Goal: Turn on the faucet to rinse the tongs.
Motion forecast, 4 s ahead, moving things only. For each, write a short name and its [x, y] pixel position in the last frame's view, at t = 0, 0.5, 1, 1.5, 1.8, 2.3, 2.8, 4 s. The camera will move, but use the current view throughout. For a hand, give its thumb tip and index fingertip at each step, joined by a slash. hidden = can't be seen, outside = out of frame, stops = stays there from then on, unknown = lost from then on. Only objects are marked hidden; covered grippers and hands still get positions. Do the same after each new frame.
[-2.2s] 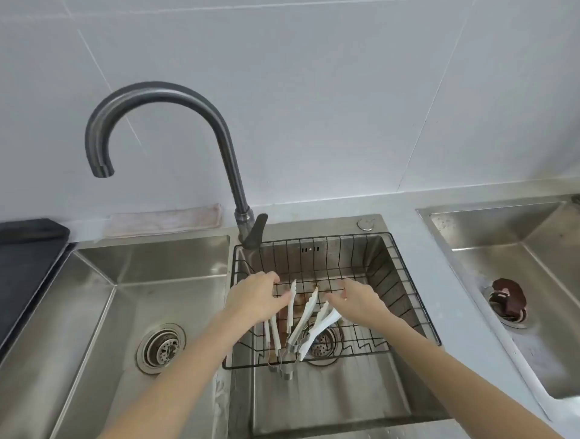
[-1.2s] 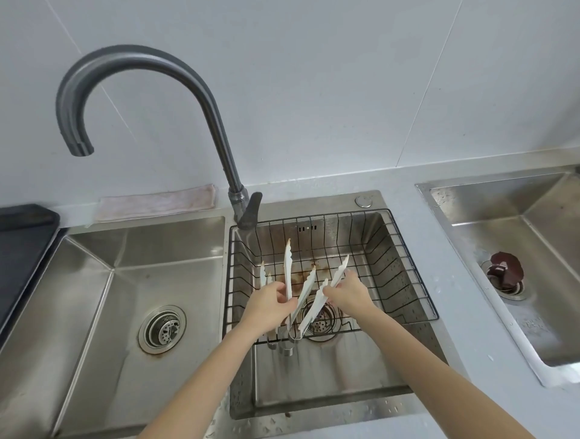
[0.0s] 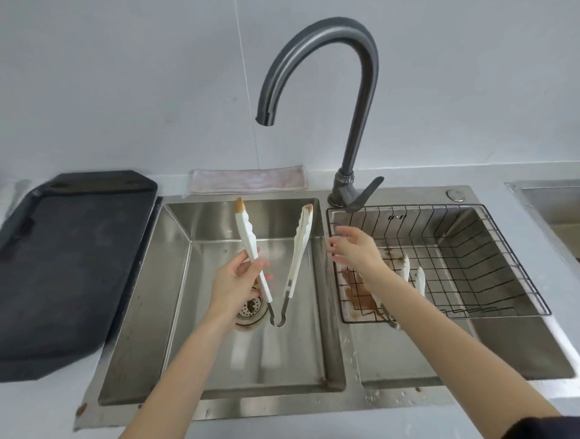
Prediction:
white tongs with metal hinge: [275, 261] [257, 262] [262, 266] [260, 268] [240, 263] [234, 263] [232, 267] [275, 267]
left hand: [265, 257]/[264, 247] [248, 258]/[249, 252] [251, 262]/[252, 254] [247, 265]/[248, 259] [230, 256]/[230, 246] [224, 247]/[224, 241] [213, 268]/[221, 272] [254, 255]/[259, 256]
right hand: [337, 239]/[338, 227] [367, 182]/[377, 181] [370, 191]/[374, 189] [304, 236]/[300, 236] [274, 238]/[259, 241] [256, 244]/[250, 252] [253, 233]/[251, 235] [292, 256]/[290, 258]

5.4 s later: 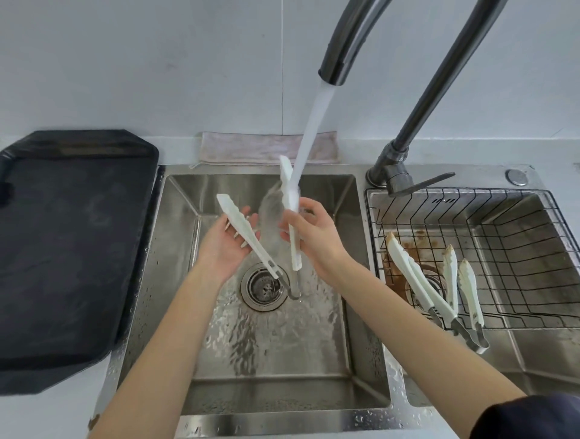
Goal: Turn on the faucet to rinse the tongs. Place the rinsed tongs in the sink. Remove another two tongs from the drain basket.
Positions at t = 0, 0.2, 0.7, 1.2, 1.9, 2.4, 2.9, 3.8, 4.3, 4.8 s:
white tongs with metal hinge: [272, 232] [270, 231] [287, 275] [286, 299] [286, 307] stops
white tongs with metal hinge: [436, 283] [436, 283] [436, 283] [436, 283] [436, 283] [436, 283] [436, 283] [436, 286] [442, 273] [344, 269]
left hand: [238, 211]/[250, 209] [234, 216]/[246, 215] [273, 282]/[258, 243] [271, 297]/[266, 276] [270, 287]/[264, 273] [331, 270]/[321, 246] [451, 296]/[433, 281] [460, 311]/[429, 277] [456, 279]/[428, 270] [342, 276]/[341, 281]
right hand: [285, 213]/[291, 203] [283, 209]/[288, 203] [307, 265]/[300, 268] [302, 291]/[296, 291] [308, 281]/[313, 271] [364, 263]/[358, 242] [499, 287]/[486, 261] [474, 293]/[482, 303] [479, 287]/[481, 260] [379, 260]/[379, 246]

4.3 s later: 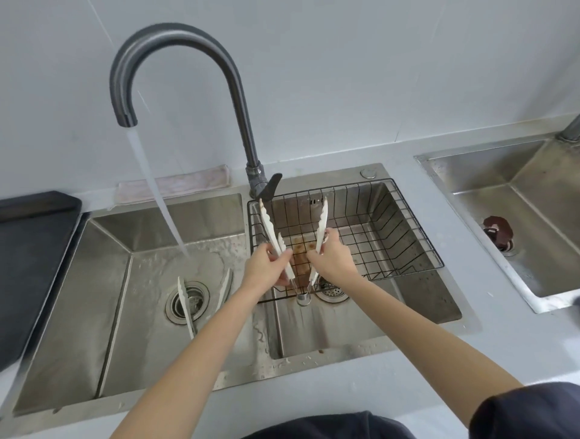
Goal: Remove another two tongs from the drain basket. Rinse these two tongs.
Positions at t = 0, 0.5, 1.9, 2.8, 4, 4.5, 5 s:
white tongs with metal hinge: [298, 251] [215, 260] [147, 266] [185, 253] [189, 252] [189, 247] [178, 261]
left hand: [287, 247]/[277, 247] [193, 258]/[194, 262] [123, 264]/[129, 267] [174, 261]/[186, 261] [168, 207]/[183, 217] [168, 199]/[174, 202] [154, 241]/[159, 241]
right hand: [309, 251]/[319, 233] [231, 244]/[245, 239] [171, 216]/[160, 222] [185, 225]/[181, 224] [205, 247]/[194, 256] [212, 240]/[198, 255] [200, 244]/[203, 246]

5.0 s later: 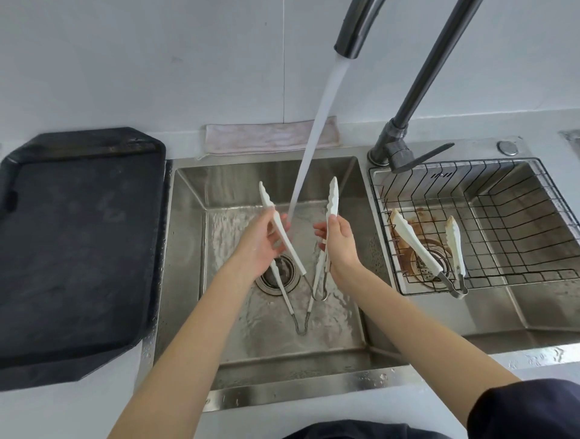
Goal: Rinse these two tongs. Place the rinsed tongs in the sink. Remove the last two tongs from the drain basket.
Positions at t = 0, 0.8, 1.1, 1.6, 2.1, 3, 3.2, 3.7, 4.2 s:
white tongs with metal hinge: [307, 237] [298, 300] stops
white tongs with metal hinge: [439, 251] [439, 251] [439, 251] [439, 251] [439, 251] [439, 251] [439, 251] [439, 251] [453, 241]
left hand: [281, 211]/[284, 210] [281, 289]/[273, 272] [279, 288]/[272, 274] [278, 293]/[270, 283] [293, 271]/[284, 254] [432, 245]/[416, 214] [449, 246]/[427, 218] [429, 249]/[411, 240] [442, 224]/[419, 220]
right hand: [331, 219]/[323, 219] [326, 282]/[326, 282] [323, 283]/[323, 286] [322, 282]/[323, 278] [323, 261]/[330, 236] [460, 250]/[455, 220] [463, 251]/[460, 224] [451, 247]/[454, 226] [458, 241]/[477, 201]

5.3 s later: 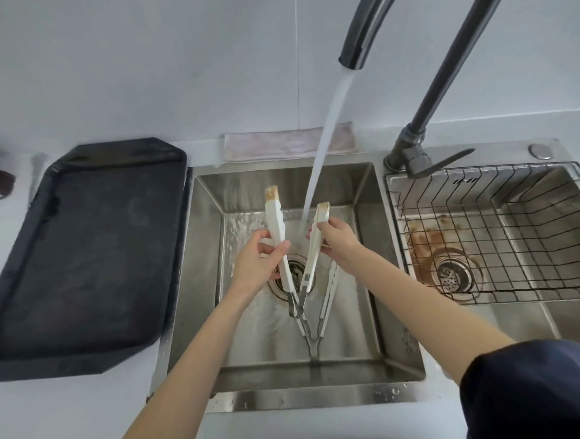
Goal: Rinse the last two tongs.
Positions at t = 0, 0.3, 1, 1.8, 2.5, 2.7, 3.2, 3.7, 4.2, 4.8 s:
white tongs with metal hinge: [297, 250] [287, 245] [284, 242] [314, 236] [328, 245] [328, 241] [329, 238] [327, 249] [315, 292] [311, 316]
left hand: [288, 239]/[277, 232] [274, 230]/[267, 226] [262, 239]/[266, 241] [300, 239]/[308, 238] [307, 208]/[311, 218] [321, 197]/[320, 199] [323, 183]/[328, 180] [294, 202]/[306, 213] [300, 282]/[289, 261] [289, 302]/[280, 280]
right hand: [318, 228]/[313, 224] [307, 227]/[301, 227] [307, 208]/[303, 212] [321, 198]/[311, 208] [352, 220]/[339, 225] [346, 232]/[329, 239] [346, 231]/[328, 241] [353, 226]/[340, 228] [343, 267]/[337, 271] [341, 286]/[340, 289]

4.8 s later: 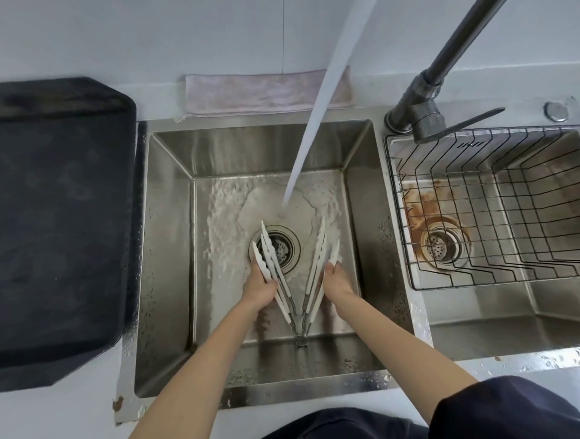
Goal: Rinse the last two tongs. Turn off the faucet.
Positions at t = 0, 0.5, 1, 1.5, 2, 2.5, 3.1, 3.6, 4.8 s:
white tongs with metal hinge: [295, 267] [295, 267] [288, 242] [288, 234] [267, 186] [270, 182] [326, 189] [334, 190] [312, 182]
white tongs with metal hinge: [295, 281] [295, 281] [289, 257] [289, 251] [274, 207] [275, 203] [322, 205] [328, 205] [314, 204]
white tongs with metal hinge: [297, 293] [295, 290] [290, 272] [291, 267] [283, 227] [283, 221] [317, 229] [320, 226] [319, 231]
left hand: [274, 280]/[262, 254] [273, 277]/[264, 253] [280, 250]/[257, 239] [282, 249]/[255, 241] [271, 216]/[265, 201] [273, 207]/[266, 197] [313, 150]/[316, 145] [323, 156]/[323, 138] [287, 161]/[283, 162]
right hand: [329, 262]/[327, 263] [322, 260]/[329, 255] [300, 243]/[322, 234] [294, 245]/[315, 234] [277, 193]/[285, 184] [287, 189]/[290, 190] [328, 193]/[332, 199] [339, 193]/[341, 204] [476, 107]/[461, 115]

